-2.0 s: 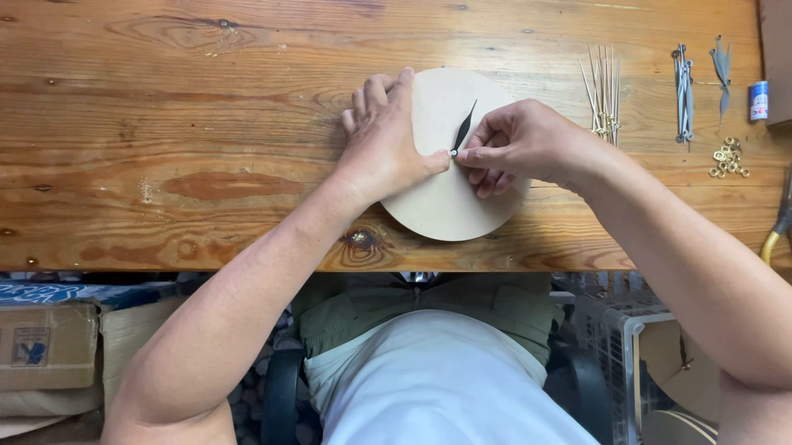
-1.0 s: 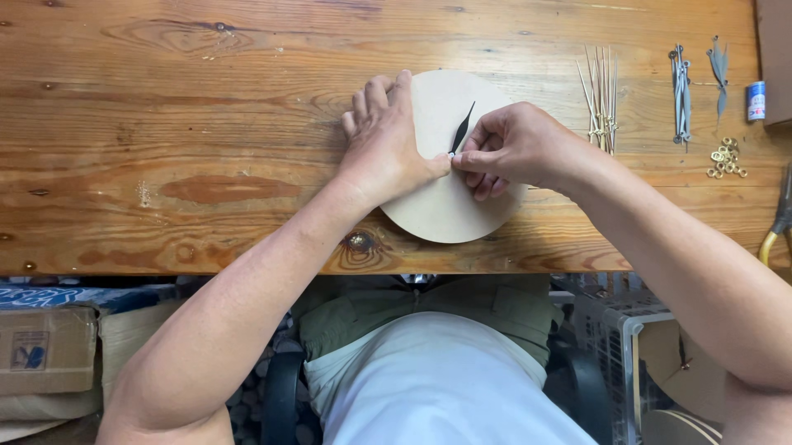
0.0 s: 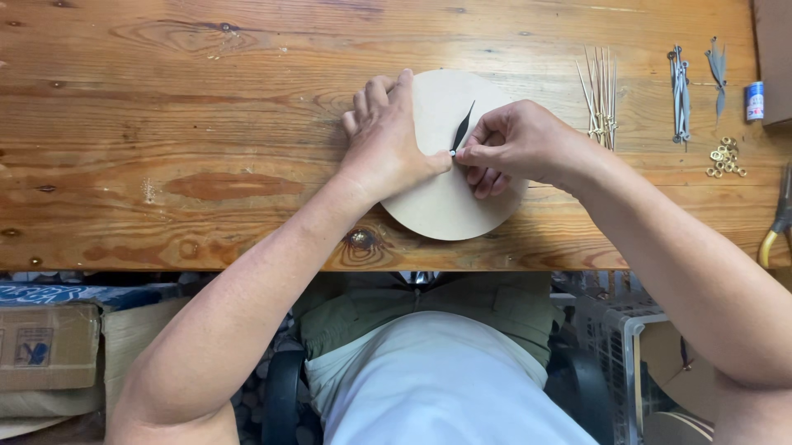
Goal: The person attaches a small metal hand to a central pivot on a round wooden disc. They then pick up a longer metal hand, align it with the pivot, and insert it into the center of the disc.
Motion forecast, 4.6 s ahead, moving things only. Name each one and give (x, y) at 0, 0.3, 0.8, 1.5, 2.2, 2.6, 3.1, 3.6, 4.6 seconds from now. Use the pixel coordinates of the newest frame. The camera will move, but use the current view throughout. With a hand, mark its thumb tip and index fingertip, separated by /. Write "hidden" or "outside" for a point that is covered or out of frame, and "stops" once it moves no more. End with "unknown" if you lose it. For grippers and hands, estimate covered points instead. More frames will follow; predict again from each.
right hand: (454, 156)/(468, 165) (454, 158)/(468, 166) (456, 160)/(468, 164) (456, 160)/(467, 168) (454, 161)/(467, 168) (453, 162)/(466, 168) (459, 155)/(470, 164) (455, 155)/(469, 165) (502, 155)/(520, 137)

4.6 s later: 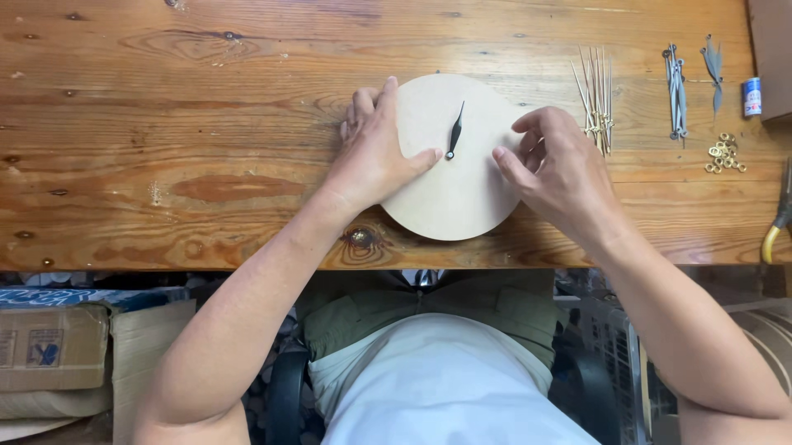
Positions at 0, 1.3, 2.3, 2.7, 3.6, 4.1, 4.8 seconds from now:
round wooden clock disc: (449, 156) (487, 174) (464, 168) (467, 172) (468, 161) stops
short black clock hand: (457, 130) (484, 132) (451, 138) (444, 155) (448, 173) (455, 175) (458, 177)
left hand: (442, 156)/(392, 80) (416, 142)/(415, 155) (416, 183)/(382, 146) (416, 209)/(386, 201) (409, 148)/(382, 112) (453, 150)/(421, 101) (467, 154)/(408, 79)
right hand: (498, 154)/(516, 136) (570, 146)/(570, 127) (515, 120)/(519, 106) (481, 102)/(481, 88) (507, 108)/(505, 118) (480, 158)/(491, 167) (474, 161)/(491, 168)

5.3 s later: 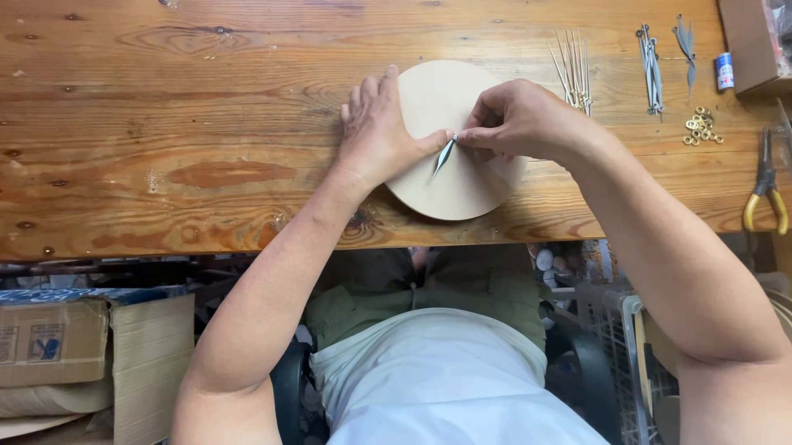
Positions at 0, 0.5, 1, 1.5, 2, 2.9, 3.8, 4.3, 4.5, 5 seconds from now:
round wooden clock disc: (453, 138) (453, 139) (453, 139) (454, 139) (454, 139) (453, 139) (457, 117) (477, 110) (479, 111) (445, 94)
short black clock hand: (444, 155) (443, 155) (444, 155) (443, 156) (443, 156) (442, 156) (443, 115) (462, 107) (470, 106) (464, 101)
left hand: (451, 135)/(392, 69) (453, 136)/(392, 69) (450, 137)/(398, 84) (452, 136)/(398, 85) (453, 133)/(399, 83) (447, 129)/(396, 79) (387, 79)/(394, 93) (387, 81)/(389, 89) (387, 80)/(407, 83) (371, 98)/(356, 72)
right hand: (458, 138)/(474, 143) (460, 137)/(478, 143) (459, 137)/(475, 142) (460, 138)/(473, 143) (459, 137)/(474, 142) (477, 118)/(485, 127) (544, 98)/(541, 75) (568, 88)/(566, 56) (566, 88)/(568, 59) (526, 86)/(526, 66)

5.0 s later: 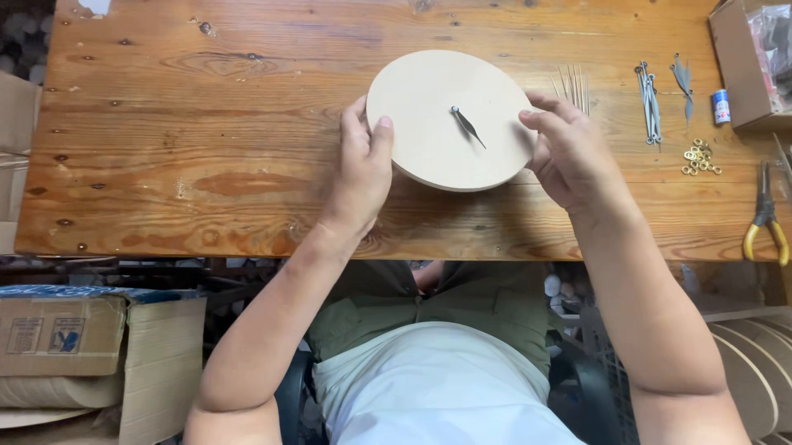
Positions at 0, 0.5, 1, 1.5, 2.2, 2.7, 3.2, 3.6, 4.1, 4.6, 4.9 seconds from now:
round wooden clock disc: (450, 120) (460, 151) (464, 160) stops
short black clock hand: (468, 126) (477, 156) stops
left hand: (383, 121)/(370, 98) (402, 157)/(388, 149) (457, 165)/(454, 157) (461, 160)/(460, 159) (462, 162)/(458, 161) (461, 163)/(458, 167) (464, 162)/(458, 165) (462, 161)/(456, 166) (461, 161)/(457, 167) (463, 162)/(457, 166) (462, 166)/(458, 158)
right hand: (527, 115)/(528, 96) (510, 124)/(499, 89) (499, 120)/(490, 89) (484, 150)/(484, 115) (472, 161)/(476, 112) (473, 161)/(478, 108) (474, 163)/(476, 110) (474, 163)/(475, 108) (475, 163)/(477, 104) (474, 162)/(478, 104) (485, 146)/(489, 94)

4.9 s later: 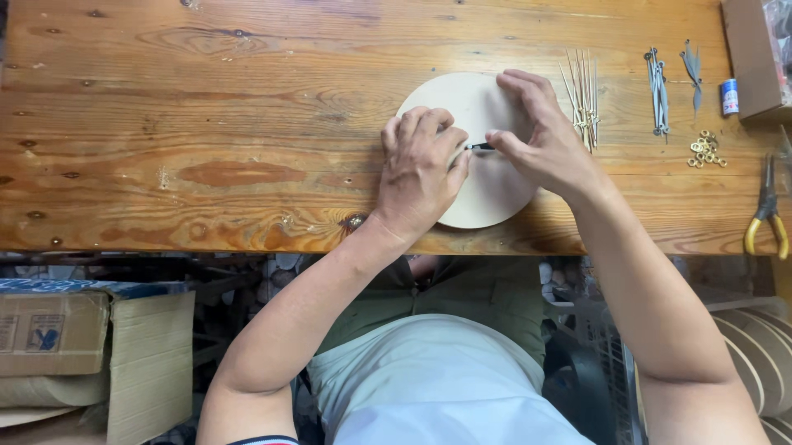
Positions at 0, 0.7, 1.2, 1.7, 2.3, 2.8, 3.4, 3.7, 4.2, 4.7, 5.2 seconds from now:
round wooden clock disc: (469, 150) (478, 144) (487, 138) (477, 158) stops
short black clock hand: (489, 146) (499, 134) (505, 123) (498, 148) (498, 159) stops
left hand: (468, 155)/(464, 147) (450, 218)/(442, 138) (448, 183)/(446, 128) (424, 215)/(441, 162) (472, 165)/(472, 159) (476, 162)/(475, 160) (478, 162)/(476, 160) (477, 161)/(475, 161) (477, 162)/(474, 161) (476, 164)/(476, 149) (433, 235)/(420, 118)
right hand: (492, 135)/(498, 79) (515, 188)/(532, 108) (524, 162)/(550, 105) (526, 191)/(522, 132) (559, 187)/(533, 141) (516, 185)/(500, 162) (511, 183)/(492, 163) (509, 183)/(490, 160) (507, 183)/(492, 153) (511, 179)/(513, 132) (551, 160)/(551, 135)

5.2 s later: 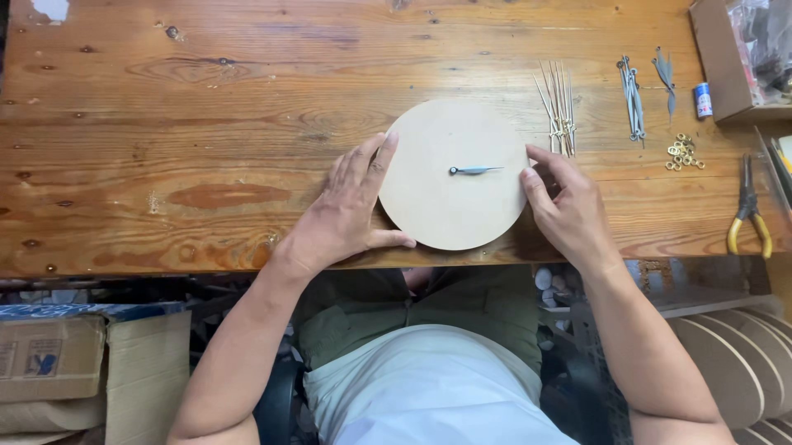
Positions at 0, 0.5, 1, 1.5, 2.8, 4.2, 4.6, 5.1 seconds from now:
short black clock hand: (475, 171) (488, 150) (488, 154) (486, 156) (470, 177) stops
left hand: (415, 247)/(396, 136) (419, 223)/(375, 114) (423, 226)/(377, 122) (418, 231)/(376, 125) (425, 183)/(420, 158) (443, 182)/(419, 120) stops
right hand: (527, 169)/(526, 145) (571, 151)/(548, 141) (573, 158)/(546, 147) (568, 158)/(541, 144) (491, 179)/(512, 110) (458, 184)/(474, 109) stops

